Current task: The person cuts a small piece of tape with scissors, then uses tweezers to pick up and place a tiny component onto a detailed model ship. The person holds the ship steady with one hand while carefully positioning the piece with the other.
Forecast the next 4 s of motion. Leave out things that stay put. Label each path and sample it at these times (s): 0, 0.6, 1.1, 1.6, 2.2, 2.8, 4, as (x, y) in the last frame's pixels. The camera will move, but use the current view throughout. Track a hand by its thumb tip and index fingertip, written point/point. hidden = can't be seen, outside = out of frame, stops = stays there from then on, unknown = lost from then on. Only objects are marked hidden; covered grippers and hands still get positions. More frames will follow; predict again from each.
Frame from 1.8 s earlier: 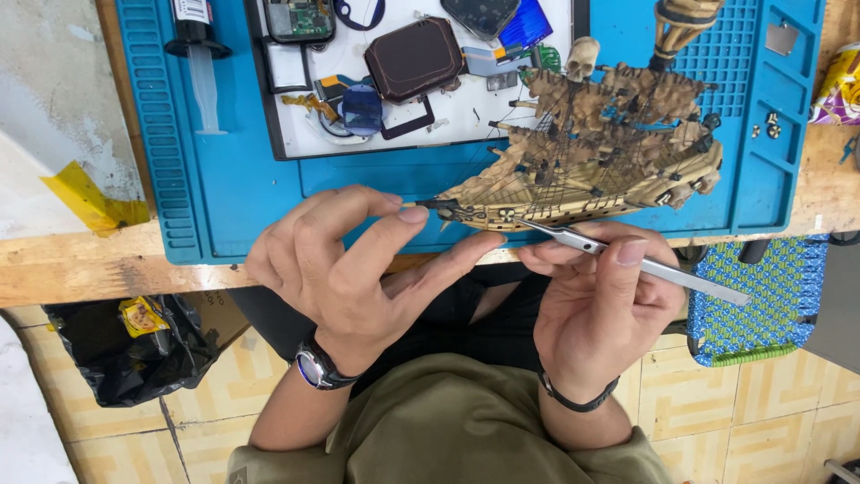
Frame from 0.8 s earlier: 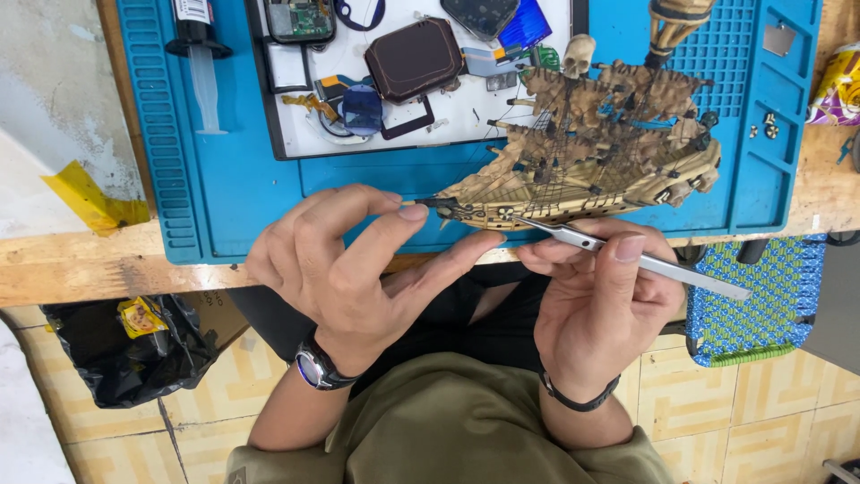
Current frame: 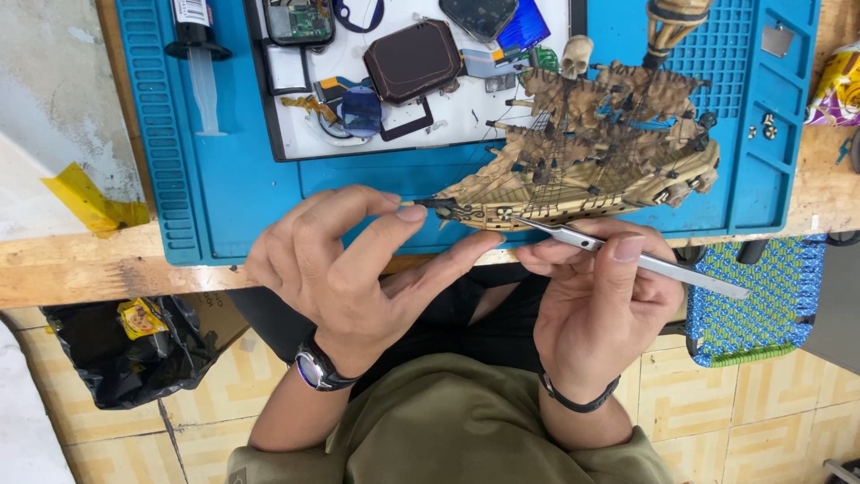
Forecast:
model pirate ship: (591, 159) (591, 158) (591, 154) (586, 145) (600, 147) (592, 128) (589, 117)
metal tweezers: (632, 258) (632, 257) (633, 255) (630, 254) (648, 296) (605, 309) (593, 310)
left hand: (500, 231)/(416, 213) (500, 231)/(416, 212) (499, 228)/(415, 208) (496, 222)/(414, 198) (490, 237)/(494, 227) (475, 218)/(487, 203) (465, 222)/(488, 199)
right hand: (628, 242)/(589, 242) (628, 242)/(592, 241) (628, 241)/(591, 237) (624, 240)/(600, 237) (601, 294)/(614, 263) (560, 286)/(562, 246) (549, 273)/(556, 244)

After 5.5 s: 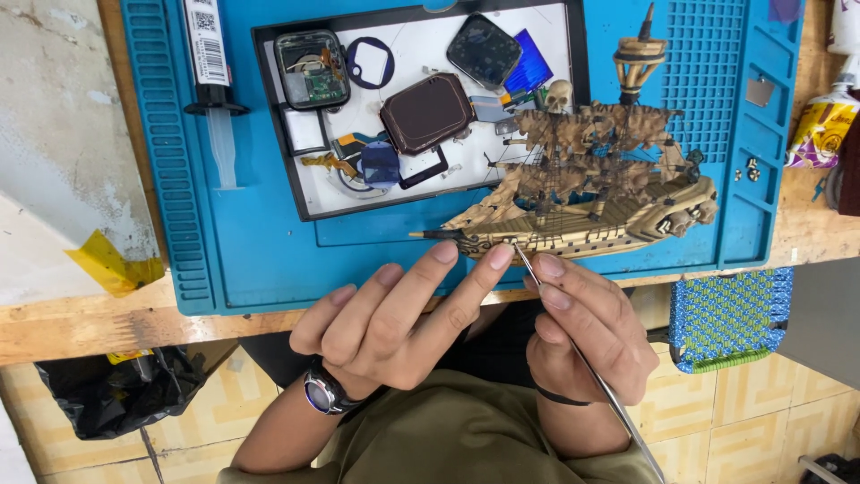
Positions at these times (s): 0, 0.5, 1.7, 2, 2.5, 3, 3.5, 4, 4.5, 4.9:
model pirate ship: (590, 192) (589, 192) (596, 207) (595, 207) (599, 209) (599, 209) (599, 209) (598, 207) stops
metal tweezers: (595, 372) (594, 370) (603, 377) (602, 374) (606, 370) (612, 368) (612, 368) (606, 369) (595, 368) (595, 369)
left hand: (484, 293)/(500, 259) (490, 288)/(499, 263) (509, 294)/(510, 278) (507, 296)/(510, 278) (519, 294)/(513, 272) (508, 322)/(514, 283) (499, 325)/(511, 280) stops
right hand: (549, 330)/(553, 295) (548, 327)/(551, 295) (555, 345)/(559, 307) (560, 343)/(561, 308) (569, 348)/(565, 307) (574, 344)/(565, 303) (573, 354)/(569, 308) (569, 347)/(566, 306) (555, 338)/(556, 305) (555, 338)/(556, 304)

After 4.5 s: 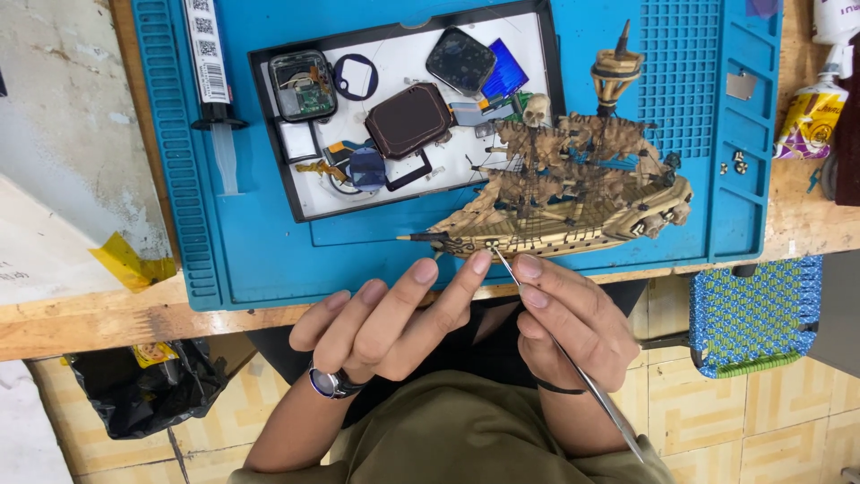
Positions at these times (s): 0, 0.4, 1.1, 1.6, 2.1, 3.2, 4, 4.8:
model pirate ship: (567, 195) (566, 195) (568, 201) (568, 202) (566, 201) (563, 217) (563, 217) (557, 229)
metal tweezers: (568, 354) (567, 354) (576, 355) (590, 360) (589, 360) (631, 368) outside (696, 62)
left hand: (471, 315)/(485, 270) (470, 313)/(485, 267) (473, 305)/(479, 271) (491, 281)/(484, 264) (487, 302)/(482, 276) (484, 330)/(441, 300) (525, 354)/(394, 302) (533, 326)/(416, 250)
right hand: (530, 325)/(532, 294) (530, 325)/(532, 292) (537, 332)/(537, 294) (563, 349)/(549, 299) (557, 346)/(544, 296) (600, 365)/(569, 303) (671, 2)/outside (664, 314)/(669, 225)

